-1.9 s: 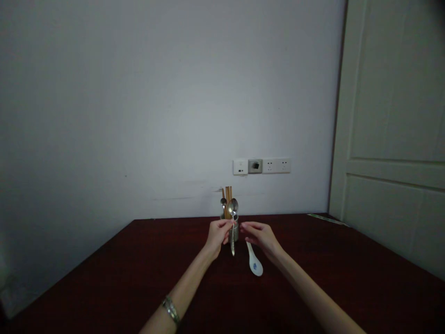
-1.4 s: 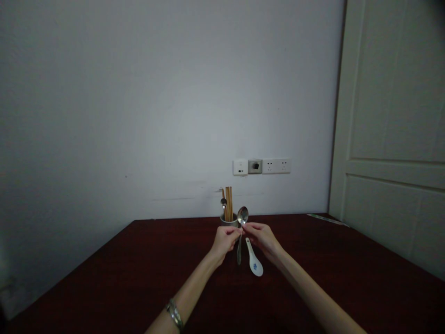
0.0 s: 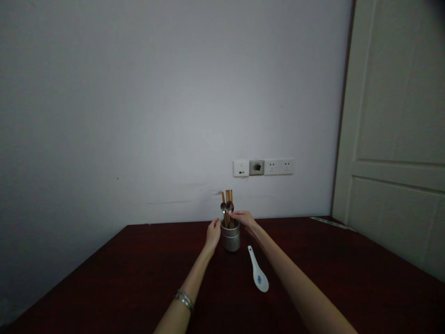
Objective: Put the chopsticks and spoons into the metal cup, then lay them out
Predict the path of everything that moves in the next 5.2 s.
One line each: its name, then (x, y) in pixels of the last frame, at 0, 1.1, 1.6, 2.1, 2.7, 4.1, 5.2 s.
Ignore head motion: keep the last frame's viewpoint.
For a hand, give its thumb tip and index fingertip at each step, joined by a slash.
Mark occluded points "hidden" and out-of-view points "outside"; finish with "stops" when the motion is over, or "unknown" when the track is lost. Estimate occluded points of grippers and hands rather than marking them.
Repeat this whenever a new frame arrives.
white ceramic spoon: (259, 274) (259, 274) (259, 274) (259, 274) (259, 274) (258, 273) (254, 228)
left hand: (219, 220)/(221, 218) (222, 221)/(226, 218) (221, 221)/(226, 218) (221, 220)/(225, 217) (221, 220)/(227, 219) (198, 214)/(204, 213) (253, 243)/(248, 254)
right hand: (228, 214)/(229, 216) (227, 223)/(229, 224) (229, 223)/(231, 223) (251, 225)/(252, 226) (253, 240)/(253, 242) (249, 252)/(248, 247) (261, 210)/(262, 205)

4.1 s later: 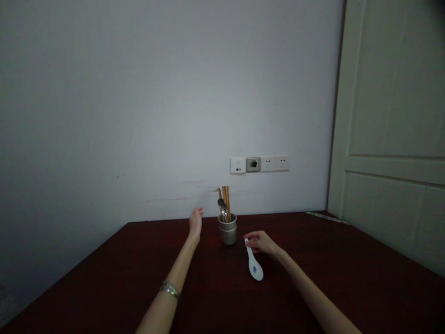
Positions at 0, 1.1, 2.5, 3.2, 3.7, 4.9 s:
white ceramic spoon: (254, 263) (248, 220) (235, 215) (234, 218) (233, 197) (229, 219)
left hand: (196, 210)/(202, 209) (248, 234)/(243, 245) (236, 217)/(235, 221) (238, 219)/(232, 225) (218, 210)/(217, 211) (220, 217)/(221, 218)
right hand: (245, 244)/(245, 240) (255, 203)/(257, 199) (231, 231)/(232, 230) (238, 202)/(238, 203) (235, 184)/(236, 186) (231, 214)/(232, 215)

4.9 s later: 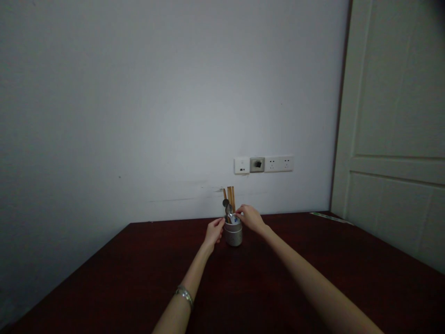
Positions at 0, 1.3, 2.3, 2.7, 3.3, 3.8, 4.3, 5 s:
left hand: (225, 218)/(225, 219) (225, 220)/(227, 222) (231, 195)/(230, 197) stops
right hand: (236, 214)/(236, 215) (234, 243)/(237, 225) stops

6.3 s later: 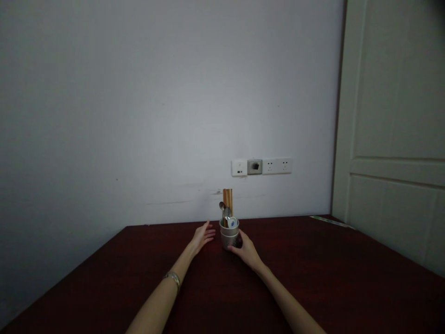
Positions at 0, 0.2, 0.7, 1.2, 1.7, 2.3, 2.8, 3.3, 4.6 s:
metal cup: (229, 236) (229, 235) (230, 236) (230, 236) (230, 236) (230, 236) (230, 236) (229, 236) (171, 244)
white ceramic spoon: (232, 223) (232, 223) (232, 223) (232, 223) (232, 223) (232, 223) (232, 223) (232, 223) (172, 229)
large metal spoon: (227, 214) (227, 214) (227, 214) (227, 214) (227, 214) (227, 214) (227, 214) (227, 214) (164, 223)
long thin metal spoon: (222, 208) (222, 208) (222, 208) (222, 208) (222, 208) (222, 208) (222, 208) (222, 208) (160, 216)
bunch of wooden chopsticks: (228, 202) (228, 202) (228, 202) (228, 202) (228, 202) (228, 202) (228, 202) (228, 202) (166, 210)
left hand: (208, 221)/(213, 226) (209, 224)/(212, 228) (204, 242)/(206, 237) (205, 249)/(203, 239) (207, 251)/(206, 244) (207, 251)/(206, 243) (211, 251)/(207, 238) (231, 236)/(218, 220) (175, 239)/(167, 232)
right hand: (231, 247)/(234, 228) (231, 248)/(235, 227) (255, 243)/(257, 231) (267, 253)/(264, 246) stops

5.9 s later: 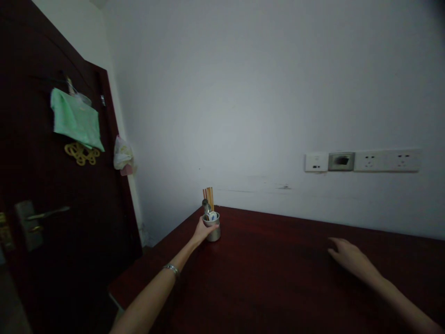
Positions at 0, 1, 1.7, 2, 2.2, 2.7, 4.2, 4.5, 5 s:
white ceramic spoon: (213, 216) (214, 217) (214, 217) (216, 217) (215, 217) (214, 204) (195, 237) stops
left hand: (217, 226)/(209, 216) (217, 227)/(210, 218) (210, 206)/(208, 207) (216, 213)/(215, 213) (214, 214)/(213, 216) (210, 195)/(212, 196) (191, 233)/(192, 235) (193, 233)/(193, 235) (194, 219)/(194, 222)

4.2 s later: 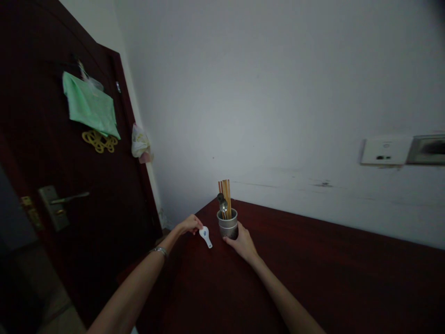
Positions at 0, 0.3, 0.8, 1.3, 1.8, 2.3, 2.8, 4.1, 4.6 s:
long thin metal spoon: (220, 199) (220, 199) (220, 199) (222, 199) (221, 197) (220, 180) (236, 177) (262, 206) (257, 211)
left hand: (203, 228)/(203, 230) (205, 228)/(205, 230) (206, 214)/(205, 216) (222, 196)/(221, 198) (218, 184)/(218, 187) (217, 161)/(216, 163) (230, 156)/(230, 159) (227, 180)/(224, 176) (223, 189)/(216, 187)

